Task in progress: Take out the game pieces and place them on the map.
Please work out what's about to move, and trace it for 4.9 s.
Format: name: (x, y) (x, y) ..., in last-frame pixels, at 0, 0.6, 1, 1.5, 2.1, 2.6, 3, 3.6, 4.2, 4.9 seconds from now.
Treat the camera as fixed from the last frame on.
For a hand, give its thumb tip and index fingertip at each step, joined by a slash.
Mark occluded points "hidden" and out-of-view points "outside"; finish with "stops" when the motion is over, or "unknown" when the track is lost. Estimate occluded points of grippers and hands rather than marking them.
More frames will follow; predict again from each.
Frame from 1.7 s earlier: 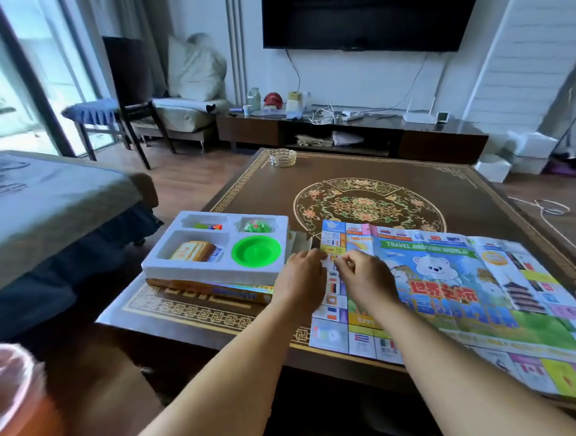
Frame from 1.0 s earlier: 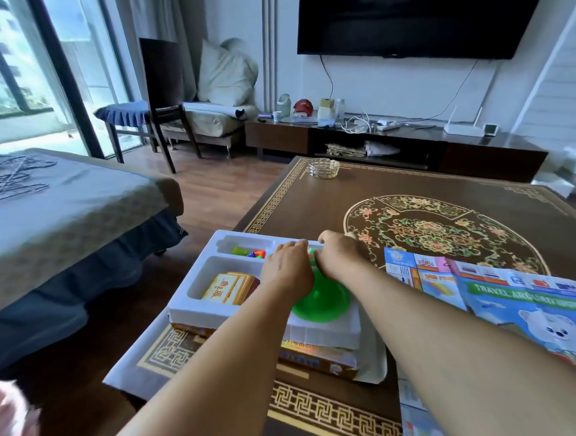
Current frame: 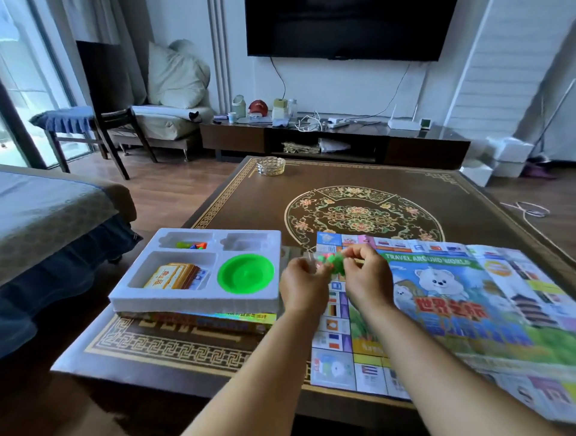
small clear plastic bag: (330, 263) (397, 307) (414, 313) (432, 335) (428, 333) (429, 333) (430, 329) (428, 329) (437, 322) (448, 314)
bunch of green game pieces: (334, 263) (369, 294) (396, 317) (432, 348) (430, 344) (429, 347) (430, 345) (429, 347) (436, 339) (444, 330)
left hand: (330, 262)/(319, 275) (396, 312)/(406, 322) (411, 303)/(416, 315) (423, 310)/(425, 325) (419, 307)/(418, 321) (421, 305)/(422, 326) (420, 313)/(425, 325) (424, 322)/(423, 327) (418, 312)/(420, 319) (445, 334)/(450, 290)
right hand: (347, 256)/(341, 255) (401, 312)/(395, 309) (410, 309)/(404, 306) (421, 320)/(422, 323) (420, 321)/(419, 317) (423, 320)/(421, 322) (428, 304)/(420, 318) (422, 317)/(422, 324) (424, 312)/(420, 321) (442, 299)/(440, 314)

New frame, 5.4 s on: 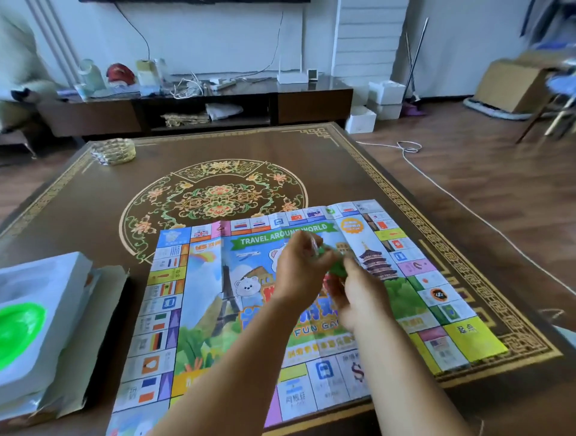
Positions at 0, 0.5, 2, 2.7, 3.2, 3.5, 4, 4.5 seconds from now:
small clear plastic bag: (329, 257) (356, 226) (352, 230) (355, 223) (361, 219) (363, 221) (362, 230) (359, 225)
bunch of green game pieces: (334, 263) (350, 215) (345, 226) (346, 225) (353, 223) (364, 226) (357, 244) (355, 252)
left hand: (335, 251)/(323, 246) (370, 239)/(349, 218) (369, 236)/(352, 233) (377, 238)/(355, 222) (379, 241)/(352, 215) (365, 220)/(359, 218) (353, 230)/(356, 229) (356, 231)/(358, 232)
right hand: (339, 250)/(331, 261) (358, 204)/(359, 211) (352, 208)/(357, 198) (360, 202)/(358, 202) (365, 201)/(364, 204) (361, 203)/(358, 204) (367, 231)/(364, 224) (366, 226)/(365, 220)

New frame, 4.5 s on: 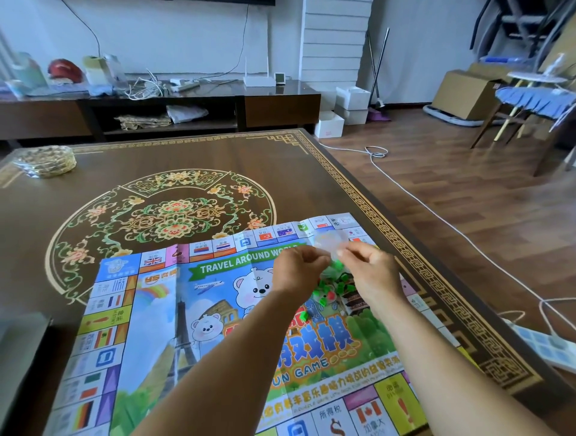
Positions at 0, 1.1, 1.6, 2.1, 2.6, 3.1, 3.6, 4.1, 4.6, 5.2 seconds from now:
bunch of red game pieces: (329, 296) (329, 296) (329, 296) (328, 283) (326, 281) (349, 315) stops
left hand: (328, 255)/(330, 256) (262, 278)/(280, 257) (306, 285)/(309, 280) (305, 272)/(314, 268) (303, 272)/(306, 272) (340, 309)/(343, 301) (309, 266)/(314, 266) (321, 266)/(315, 268) (326, 308)/(329, 303) (294, 266)/(307, 243)
right hand: (338, 250)/(337, 243) (343, 269)/(332, 264) (340, 292)/(334, 281) (336, 290)/(329, 280) (341, 291)/(333, 282) (351, 307)/(345, 292) (334, 265)/(320, 264) (327, 266)/(319, 264) (357, 306)/(348, 306) (321, 255)/(313, 253)

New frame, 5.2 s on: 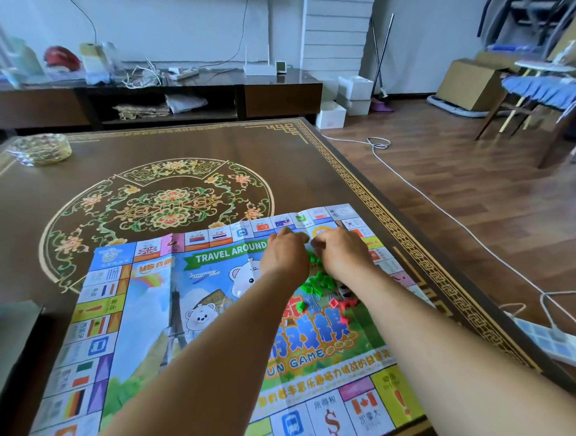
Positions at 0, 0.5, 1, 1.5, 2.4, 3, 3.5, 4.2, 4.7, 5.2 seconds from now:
bunch of green game pieces: (317, 280) (317, 280) (317, 280) (317, 280) (317, 280) (333, 270) (333, 256) (329, 260) stops
left hand: (291, 256)/(305, 233) (291, 247)/(301, 246) (302, 250)/(306, 245) (338, 299)/(333, 294) (311, 304)/(298, 281) (331, 291)/(299, 258) (334, 274)/(320, 244) (323, 283)/(305, 249) (322, 276)/(309, 235) (341, 318)/(331, 309)
right hand: (319, 245)/(311, 243) (319, 251)/(318, 245) (317, 239)/(318, 234) (345, 301)/(347, 293) (364, 289)/(352, 260) (333, 295)/(330, 257) (340, 265)/(328, 243) (346, 275)/(339, 247) (348, 271)/(345, 234) (347, 306)/(341, 286)

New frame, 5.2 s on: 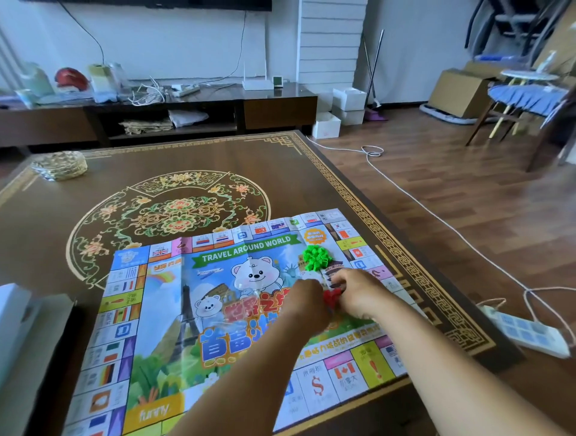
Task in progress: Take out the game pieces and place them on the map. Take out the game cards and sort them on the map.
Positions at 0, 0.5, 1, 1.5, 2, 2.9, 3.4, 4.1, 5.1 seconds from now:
small clear plastic bag: hidden hidden (262, 282) (212, 305) (26, 345) outside stops
left hand: (327, 305)/(319, 299) (322, 287)/(321, 290) (257, 295)/(248, 276) (185, 324)/(191, 303) outside outside outside outside outside
right hand: (332, 295)/(327, 279) (335, 285)/(328, 281) (271, 289)/(263, 267) (197, 305)/(191, 308) (9, 374)/outside outside outside outside outside

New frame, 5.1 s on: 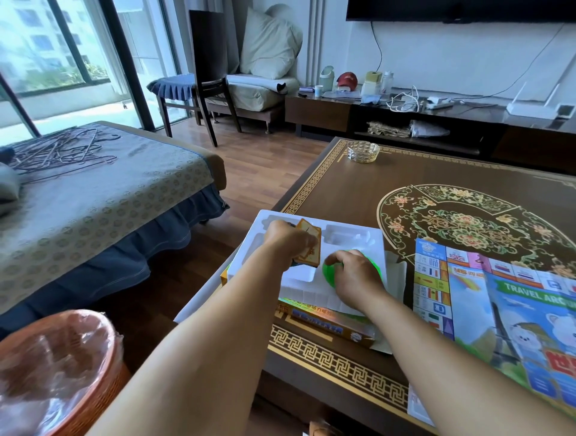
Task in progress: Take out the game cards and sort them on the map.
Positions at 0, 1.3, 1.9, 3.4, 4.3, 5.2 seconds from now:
stack of orange and blue game cards: (307, 243) (572, 388) outside outside outside outside
teal picture card: hidden hidden (535, 397) (544, 427) stops
left hand: (315, 237)/(305, 237) (549, 355)/(536, 368) (526, 363)/(548, 367) outside/(574, 359) (568, 345)/(563, 348) (560, 342)/(573, 340)
right hand: (340, 262)/(325, 257) (554, 379)/(537, 368) (550, 369)/(543, 365) (560, 344)/(540, 338) outside/(562, 341) (564, 348)/(570, 342)

